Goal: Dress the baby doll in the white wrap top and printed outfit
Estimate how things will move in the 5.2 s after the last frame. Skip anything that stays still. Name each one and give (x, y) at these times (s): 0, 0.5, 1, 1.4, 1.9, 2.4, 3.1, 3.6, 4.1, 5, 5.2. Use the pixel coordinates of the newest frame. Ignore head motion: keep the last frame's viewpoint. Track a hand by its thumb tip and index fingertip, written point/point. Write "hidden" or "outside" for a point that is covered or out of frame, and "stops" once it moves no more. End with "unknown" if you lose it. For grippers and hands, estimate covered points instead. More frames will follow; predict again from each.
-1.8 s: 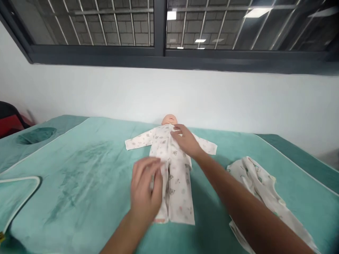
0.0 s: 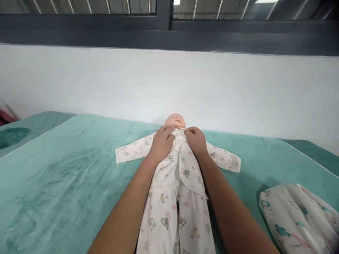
white bear-print baby top: (176, 161) (176, 162) (176, 158) (178, 163) (178, 161) (182, 154) (175, 152) (175, 155) (177, 152) (174, 151) (178, 152)
left hand: (171, 135)/(178, 127) (177, 151)/(182, 145) (176, 155)/(180, 156) (177, 156)/(180, 158) (177, 157)/(181, 160) (170, 156)/(173, 149) (116, 146)/(119, 140) (119, 151)/(127, 143) (133, 162)/(138, 145) (137, 139)/(140, 139) (138, 140)/(140, 139)
right hand: (185, 131)/(185, 133) (182, 144)/(187, 149) (179, 165)/(182, 170) (187, 166)/(189, 169) (186, 158)/(186, 162) (205, 155)/(206, 159) (245, 164)/(244, 167) (239, 167)/(236, 158) (203, 169)/(204, 152) (205, 158)/(202, 151) (158, 142)/(153, 139)

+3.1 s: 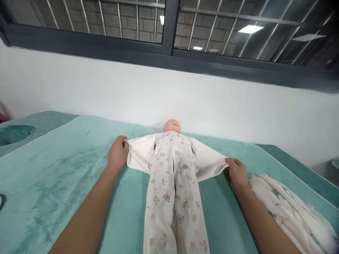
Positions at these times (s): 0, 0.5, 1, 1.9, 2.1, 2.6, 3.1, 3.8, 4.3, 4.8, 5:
baby doll: (173, 155) (173, 155) (173, 155) (173, 155) (173, 155) (169, 156) (180, 155) (178, 156) (176, 155) (176, 159) (174, 157)
white bear-print baby top: (174, 150) (174, 152) (176, 151) (171, 147) (174, 148) (148, 152) (153, 154) (151, 157) (164, 160) (212, 165) (212, 165)
left hand: (125, 144)/(127, 139) (128, 148)/(134, 141) (138, 158)/(142, 144) (142, 139)/(144, 139) (142, 139)/(144, 139) (144, 139)/(144, 138) (139, 142)/(143, 137) (141, 147)/(141, 143) (145, 147)/(145, 139) (195, 150)/(192, 148) (194, 152)/(193, 150)
right hand: (226, 159)/(226, 162) (221, 161)/(220, 155) (196, 163)/(196, 151) (197, 154)/(195, 149) (161, 141)/(157, 138) (152, 145)/(149, 145) (154, 141)/(158, 138) (166, 133)/(163, 134) (196, 151)/(195, 143) (205, 149)/(202, 142) (202, 148)/(202, 143)

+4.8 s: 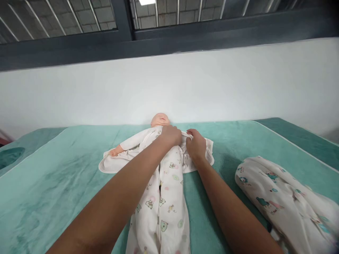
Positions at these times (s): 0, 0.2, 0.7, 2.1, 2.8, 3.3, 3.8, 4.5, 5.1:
baby doll: (162, 154) (161, 152) (156, 151) (149, 152) stops
white bear-print baby pants: (162, 198) (162, 198) (162, 198) (162, 198) (148, 189) (148, 206) (150, 211) (149, 207) (148, 211)
left hand: (179, 142)/(177, 140) (180, 144)/(180, 141) (175, 139)/(175, 133) (171, 137)/(171, 131) (135, 145)/(133, 141) (131, 156)/(126, 157) (125, 179)/(131, 169) (126, 193)/(128, 170) (122, 198)/(123, 192)
right hand: (190, 138)/(187, 131) (188, 137)/(188, 133) (192, 137)/(189, 134) (197, 132)/(198, 130) (156, 143)/(160, 139) (163, 146)/(173, 149) (163, 172)/(166, 169) (157, 178)/(158, 172) (158, 189)/(162, 186)

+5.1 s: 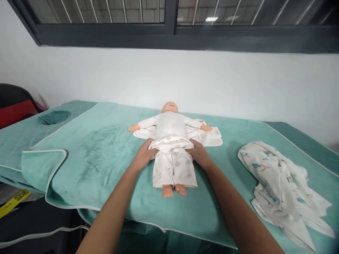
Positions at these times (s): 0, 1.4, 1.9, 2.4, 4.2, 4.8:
white bear-print baby pants: (173, 162) (175, 180) (181, 203) (188, 171) hidden (122, 180)
left hand: (159, 149)/(158, 147) (170, 197)/(165, 167) (167, 209)/(171, 172) (152, 166)/(171, 134) (145, 49)/(132, 60) (145, 142)/(145, 135)
right hand: (183, 149)/(185, 149) (180, 194)/(181, 174) (204, 205)/(186, 184) (208, 156)/(210, 133) unknown

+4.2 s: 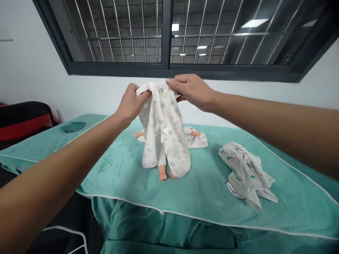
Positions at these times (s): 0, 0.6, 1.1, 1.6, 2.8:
baby doll: (165, 140) (165, 140) (167, 134) (168, 133) (127, 123)
white bear-print baby pants: (163, 126) (136, 159) (141, 160) (148, 160) (148, 160)
left hand: (153, 93)/(146, 95) (150, 138)/(149, 135) (150, 140)/(150, 143) (163, 138)/(165, 143) (119, 127)/(117, 129)
right hand: (167, 78)/(174, 89) (158, 120)/(162, 124) (169, 125)/(173, 121) (169, 121)/(171, 126) unknown

